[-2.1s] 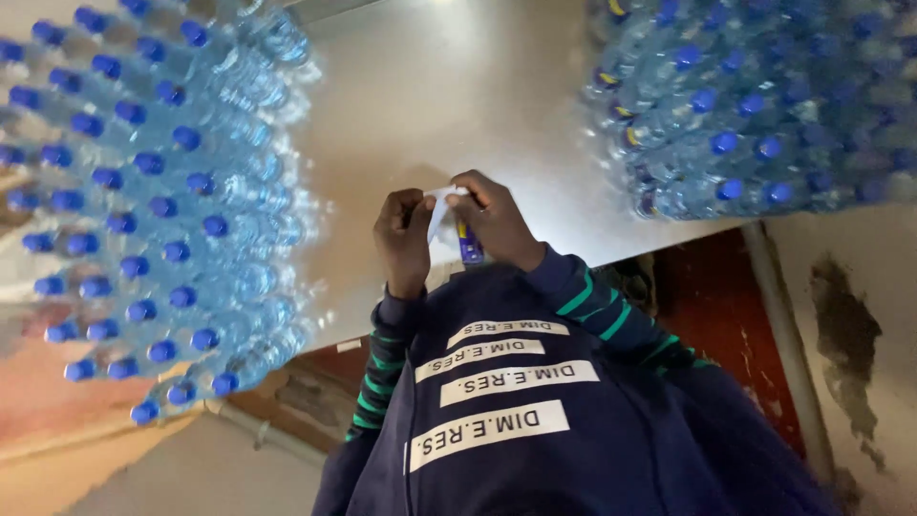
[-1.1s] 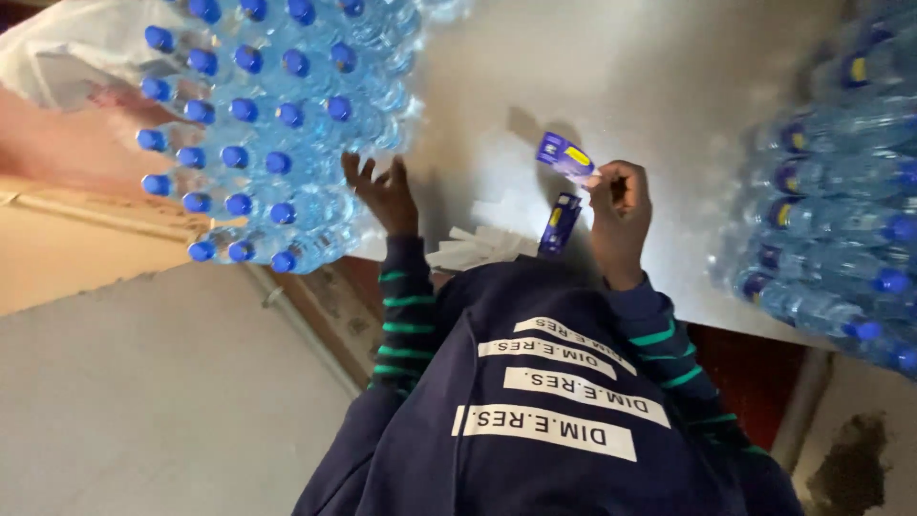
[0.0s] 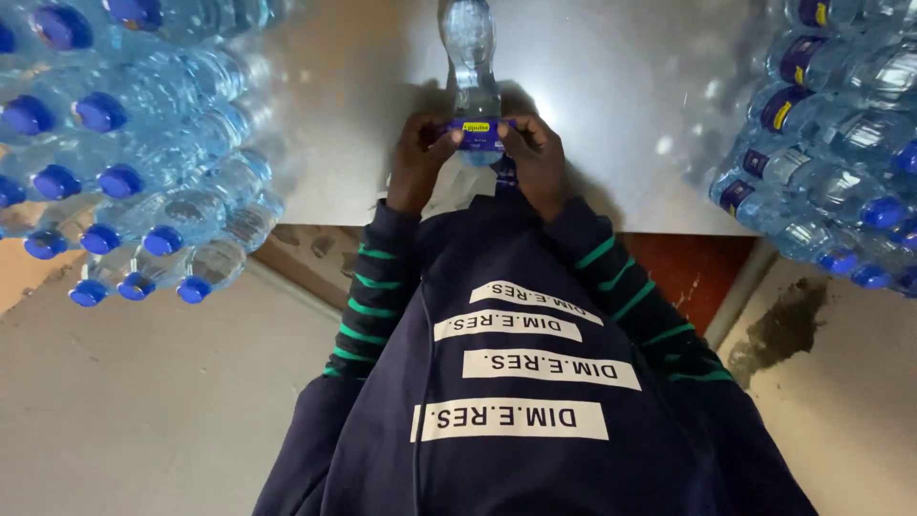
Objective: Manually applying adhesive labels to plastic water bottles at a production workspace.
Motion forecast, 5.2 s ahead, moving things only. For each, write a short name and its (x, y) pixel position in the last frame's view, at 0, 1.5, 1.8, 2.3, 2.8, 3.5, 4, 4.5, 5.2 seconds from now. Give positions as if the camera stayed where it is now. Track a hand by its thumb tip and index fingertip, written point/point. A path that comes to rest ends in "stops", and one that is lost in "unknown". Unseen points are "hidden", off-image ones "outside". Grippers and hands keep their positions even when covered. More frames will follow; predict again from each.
clear water bottle with blue cap: (471, 69) (449, 68) (453, 67) (567, 91) (657, 227) (760, 209) stops
purple and yellow adhesive label: (477, 133) (460, 115) (466, 96) (555, 142) hidden hidden (714, 184) stops
purple and yellow adhesive label: hidden hidden hidden hidden (585, 277) (585, 277) (548, 245) outside outside
left hand: (460, 129)/(443, 118) (430, 105)/(436, 113) (448, 81)/(435, 69) (534, 165)/(549, 49) (628, 236)/(662, 168) (528, 139)/(535, 119) (448, 117)/(457, 108) (542, 150)/(555, 153) (548, 145)/(558, 146)
right hand: (498, 123)/(493, 126) (481, 84)/(477, 88) (483, 76)/(466, 87) (610, 135)/(536, 121) (606, 200)/(649, 191) (694, 187)/(708, 192) (493, 112)/(510, 105) (562, 165)/(553, 157) (565, 162)/(557, 160)

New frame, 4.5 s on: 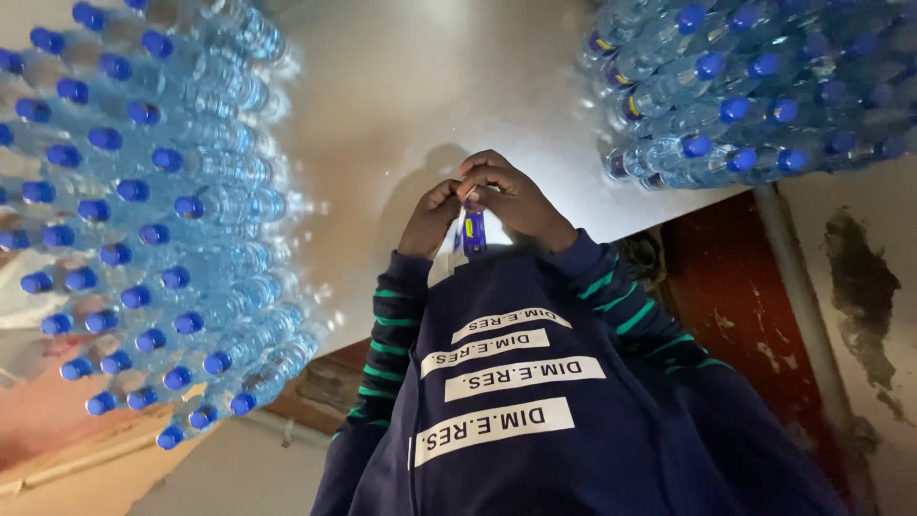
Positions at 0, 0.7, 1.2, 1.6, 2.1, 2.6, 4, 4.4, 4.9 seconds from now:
clear water bottle with blue cap: (239, 206) (239, 206) (239, 206) (239, 206) (239, 206) (239, 206) (244, 206) (357, 185) (385, 174)
purple and yellow adhesive label: (471, 205) (449, 212) (467, 201) (460, 197) (426, 258) (389, 305) (273, 242) (318, 174) (325, 145)
left hand: (463, 195)/(476, 194) (443, 176)/(453, 176) (450, 185)/(443, 177) (428, 183)/(421, 194) (451, 188)/(452, 188) (446, 188)/(450, 191) (257, 184)/(230, 221) (385, 173)/(374, 195) (389, 206)/(391, 210)
right hand: (469, 190)/(461, 188) (461, 182)/(460, 186) (474, 171)/(472, 171) (478, 171)/(478, 174) (475, 186)/(464, 187) (468, 189)/(462, 186) (453, 191)/(451, 188) (453, 190)/(448, 188) (437, 198)/(439, 197)

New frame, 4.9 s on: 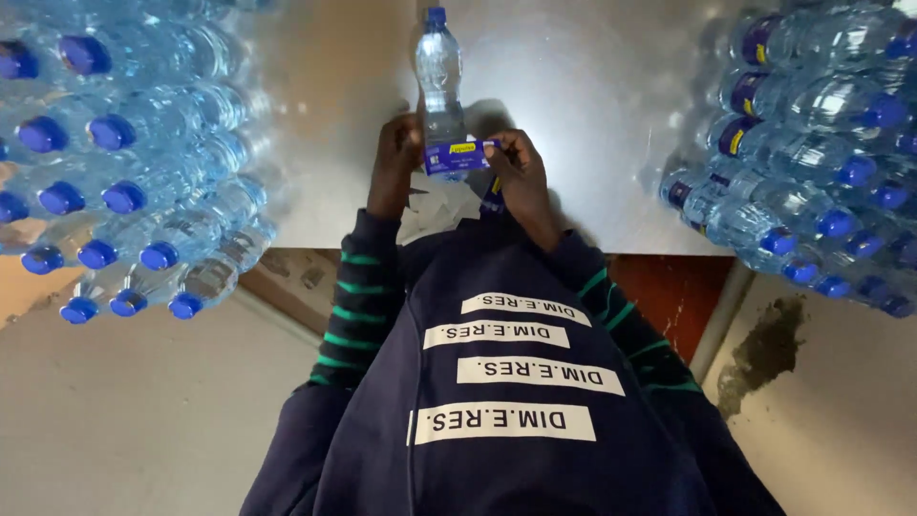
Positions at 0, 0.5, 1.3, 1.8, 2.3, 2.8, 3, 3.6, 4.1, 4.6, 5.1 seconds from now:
clear water bottle with blue cap: (441, 92) (443, 91) (443, 98) (435, 99) (443, 91) (487, 103) (515, 117) (652, 177) (725, 156) stops
purple and yellow adhesive label: (460, 155) (450, 150) (451, 152) (443, 143) (456, 132) (503, 153) (529, 175) (613, 156) (675, 142) stops
purple and yellow adhesive label: hidden hidden hidden hidden hidden hidden hidden hidden (504, 188) (506, 188) (539, 232)
left hand: (425, 126)/(418, 119) (431, 139)/(426, 146) (434, 143)/(432, 143) (412, 140)/(421, 129) (435, 130)/(423, 115) (497, 162)/(505, 131) (523, 213)/(535, 158) (570, 217)/(605, 164) (502, 188)/(504, 143) (477, 164)/(471, 133) (533, 180)/(547, 181)
right hand: (486, 144)/(486, 140) (473, 129)/(473, 138) (471, 128)/(473, 132) (468, 116)/(461, 124) (482, 118)/(443, 124) (544, 134)/(488, 146) (574, 151)/(518, 160) (619, 167)/(661, 164) (663, 170)/(684, 172) (506, 154)/(518, 153) (540, 201)/(533, 193)

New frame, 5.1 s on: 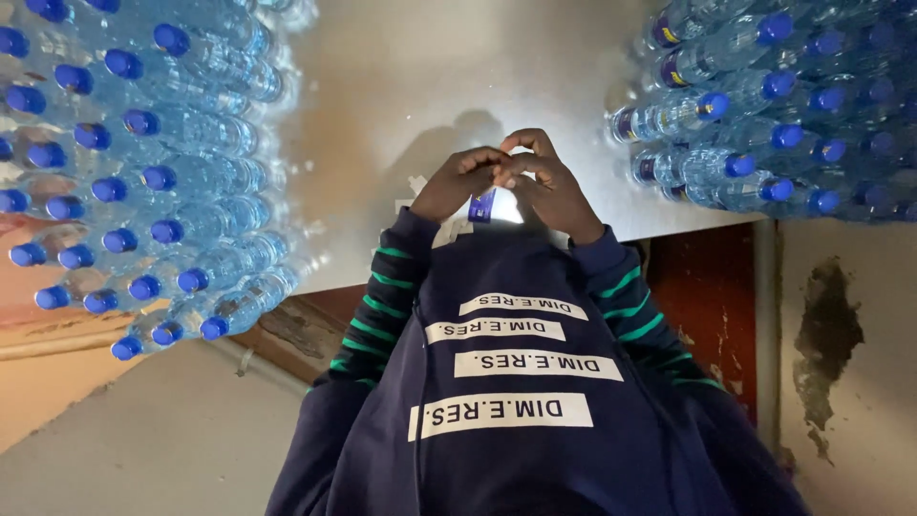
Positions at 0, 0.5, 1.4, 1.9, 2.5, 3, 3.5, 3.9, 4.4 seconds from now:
clear water bottle with blue cap: (229, 64) (229, 64) (229, 64) (229, 64) (229, 64) (229, 64) (314, 83) (394, 126) (403, 121)
purple and yellow adhesive label: (497, 181) (478, 186) (541, 130) (473, 170) (317, 157) (429, 122) (422, 143) (421, 181) (421, 160)
left hand: (496, 163)/(510, 163) (489, 152)/(487, 153) (436, 178)/(424, 175) (468, 158)/(468, 153) (368, 157)/(362, 147) (302, 96)/(225, 93) (338, 82)/(313, 88) (405, 157)/(398, 151) (421, 171)/(419, 183)
right hand: (504, 175)/(497, 171) (504, 156)/(501, 165) (568, 125)/(571, 128) (483, 167)/(484, 158) (445, 196)/(448, 170) (476, 127)/(484, 122) (463, 142)/(468, 140) (455, 175)/(457, 174) (448, 157)/(452, 161)

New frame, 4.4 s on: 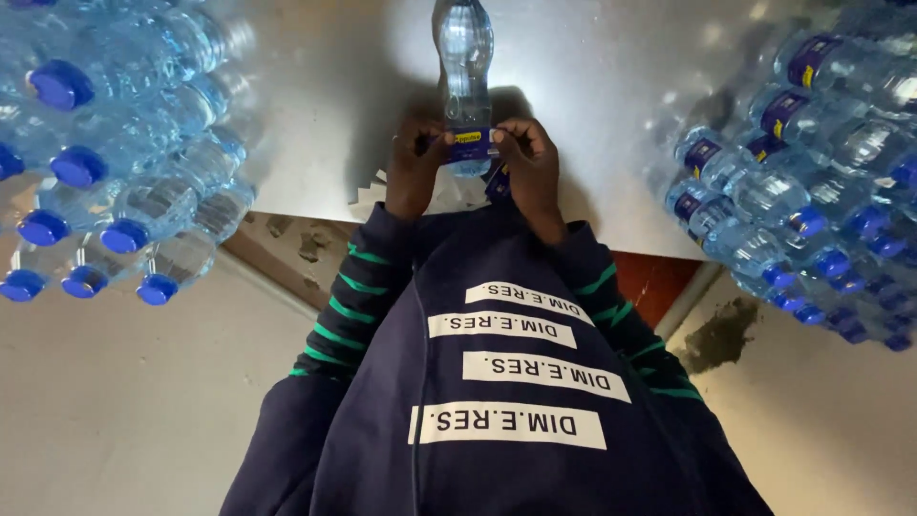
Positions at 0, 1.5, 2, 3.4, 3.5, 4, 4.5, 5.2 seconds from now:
clear water bottle with blue cap: (464, 80) (465, 98) (534, 129) (809, 137) stops
purple and yellow adhesive label: (470, 143) (473, 136) (529, 161) hidden hidden (748, 124) stops
purple and yellow adhesive label: hidden hidden hidden (528, 150) (528, 150) (512, 152) (509, 149) (522, 161)
left hand: (455, 130)/(444, 136) (446, 129)/(434, 120) (525, 166)/(514, 88) (697, 171)/(708, 150) (702, 167)/(712, 147) (506, 83)/(504, 63) (511, 132)/(505, 108) (516, 131)/(514, 98)
right hand: (496, 130)/(497, 131) (504, 105)/(470, 93) (577, 112)/(517, 104) (574, 144)/(593, 125) (574, 143)/(592, 126) (526, 127)/(531, 124) (532, 143)/(542, 126) (554, 157)/(552, 150)

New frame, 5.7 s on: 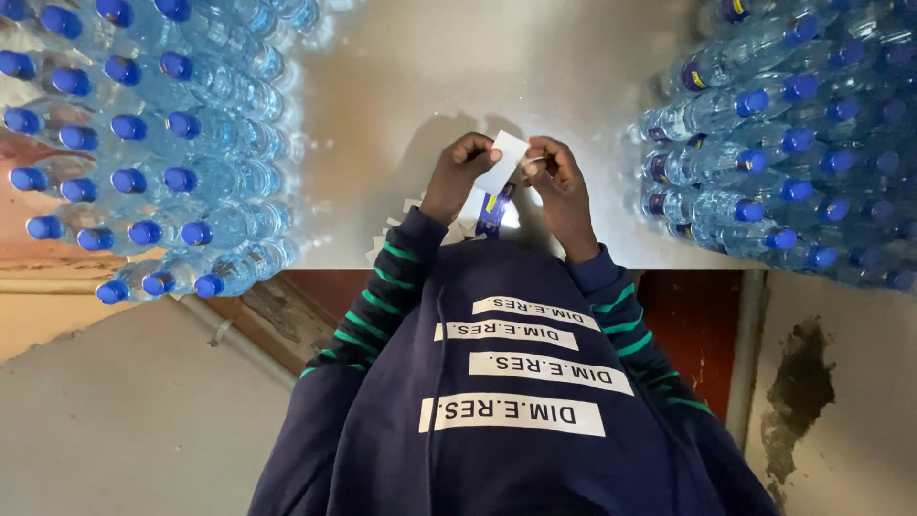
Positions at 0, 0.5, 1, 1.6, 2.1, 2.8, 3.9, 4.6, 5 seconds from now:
clear water bottle with blue cap: (252, 265) (252, 265) (252, 265) (252, 265) (252, 265) (252, 265) (252, 265) (276, 253) (375, 159)
purple and yellow adhesive label: (500, 162) (500, 170) (501, 159) (517, 165) (396, 192) (363, 300) (306, 352) (444, 260) (433, 196)
pile of white backing paper scraps: (415, 229) (415, 229) (415, 229) (399, 235) (404, 293) (404, 293) (404, 293) (404, 293) hidden
left hand: (501, 151)/(502, 152) (498, 152)/(500, 152) (517, 170)/(506, 143) (461, 196)/(449, 180) (369, 196)/(372, 196) (332, 298)/(335, 300) (331, 368)/(313, 360) (281, 228)/(245, 250) (411, 159)/(360, 158)
right hand: (529, 165)/(532, 143) (517, 159)/(517, 167) (508, 159)/(511, 159) (536, 159)/(536, 162) (422, 197)/(427, 164) (401, 295)/(400, 272) (430, 307)/(425, 291) (461, 237)/(466, 238) (459, 178)/(465, 175)

